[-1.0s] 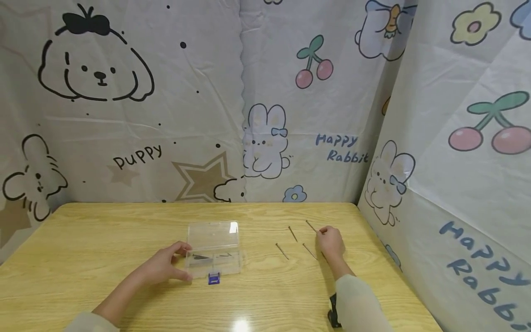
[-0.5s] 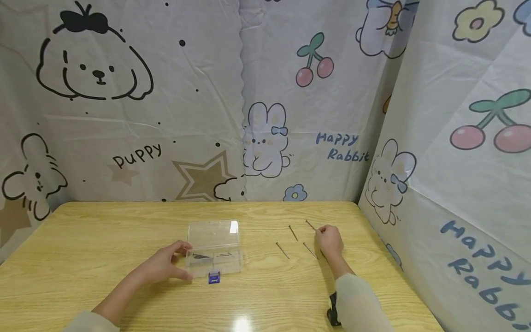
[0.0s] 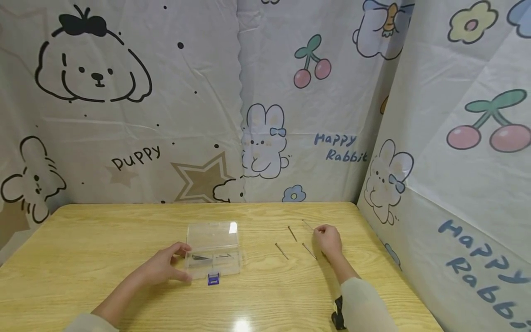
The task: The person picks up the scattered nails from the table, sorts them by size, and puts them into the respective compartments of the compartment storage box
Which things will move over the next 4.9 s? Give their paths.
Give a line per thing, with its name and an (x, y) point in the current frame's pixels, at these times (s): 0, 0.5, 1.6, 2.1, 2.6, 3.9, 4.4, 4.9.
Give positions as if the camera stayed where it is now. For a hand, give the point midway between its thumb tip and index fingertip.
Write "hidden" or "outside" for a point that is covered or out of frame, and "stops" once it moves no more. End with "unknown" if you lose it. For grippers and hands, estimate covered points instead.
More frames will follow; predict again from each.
long metal nail: (309, 225) (300, 227) (279, 238) (275, 240) (269, 241) (251, 252) (242, 257) (232, 262)
right hand: (315, 229) (306, 230) (288, 238) (284, 240) (279, 242) (261, 251) (253, 254) (243, 260)

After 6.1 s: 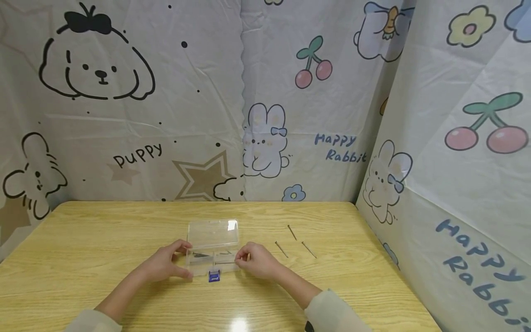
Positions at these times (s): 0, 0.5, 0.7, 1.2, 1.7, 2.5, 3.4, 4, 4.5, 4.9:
long metal nail: (309, 249) (309, 249) (309, 249) (309, 249) (309, 249) (308, 249) (309, 250) (303, 247) (294, 246) (285, 248)
right hand: (237, 260) (236, 260) (235, 261) (249, 250) (276, 241) (310, 246) (314, 252) (308, 249) (300, 248) (292, 250)

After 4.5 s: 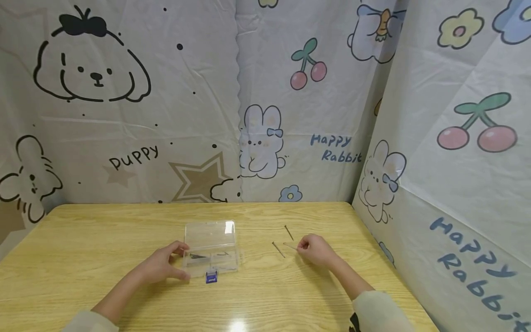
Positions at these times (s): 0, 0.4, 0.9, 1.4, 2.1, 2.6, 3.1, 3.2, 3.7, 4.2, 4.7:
long metal nail: (290, 246) (282, 248) (270, 248) (261, 249) (241, 252) (231, 255) (224, 260) stops
right hand: (297, 248) (289, 250) (278, 249) (270, 250) (251, 253) (240, 256) (235, 259) stops

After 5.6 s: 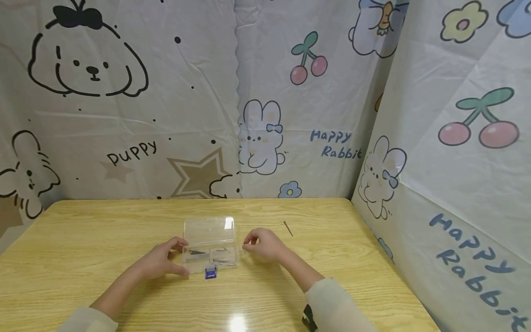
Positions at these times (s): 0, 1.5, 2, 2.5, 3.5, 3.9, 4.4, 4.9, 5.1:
long metal nail: (288, 229) (288, 228) (288, 228) (285, 229) (284, 230) (279, 230) (272, 231) (266, 234) (264, 234)
right hand: (244, 244) (291, 228) (290, 231) (291, 233) (291, 233) (287, 233) (280, 234) (274, 236) (272, 236)

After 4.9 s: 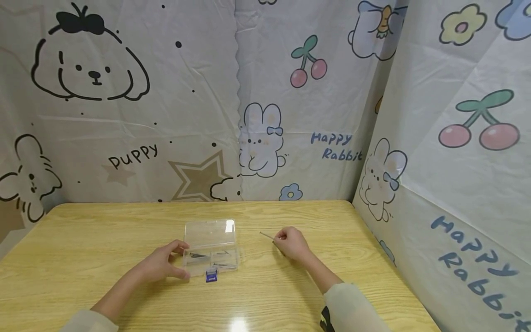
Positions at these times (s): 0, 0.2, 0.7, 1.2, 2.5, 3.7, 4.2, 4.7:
long metal nail: (267, 236) (265, 236) (260, 239) (253, 243) (228, 254) (224, 262) hidden hidden
right hand: (275, 238) (273, 238) (269, 240) (262, 244) (239, 256) (235, 257) (250, 247) (270, 244)

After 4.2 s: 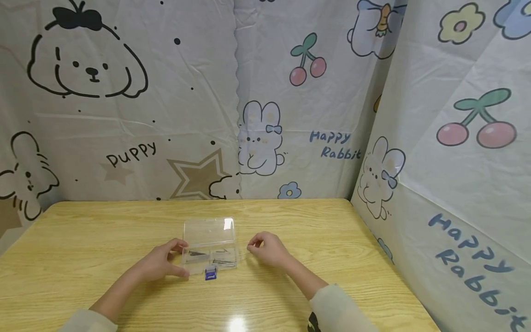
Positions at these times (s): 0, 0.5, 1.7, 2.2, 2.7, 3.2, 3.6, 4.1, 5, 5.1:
long metal nail: hidden hidden (276, 245) (267, 245) (261, 245) (253, 247) (246, 246) (239, 247) (229, 249) (229, 249)
right hand: (249, 245) (269, 243) (279, 246) (272, 245) (266, 245) (259, 246) (252, 246) (246, 247) (238, 249) (237, 249)

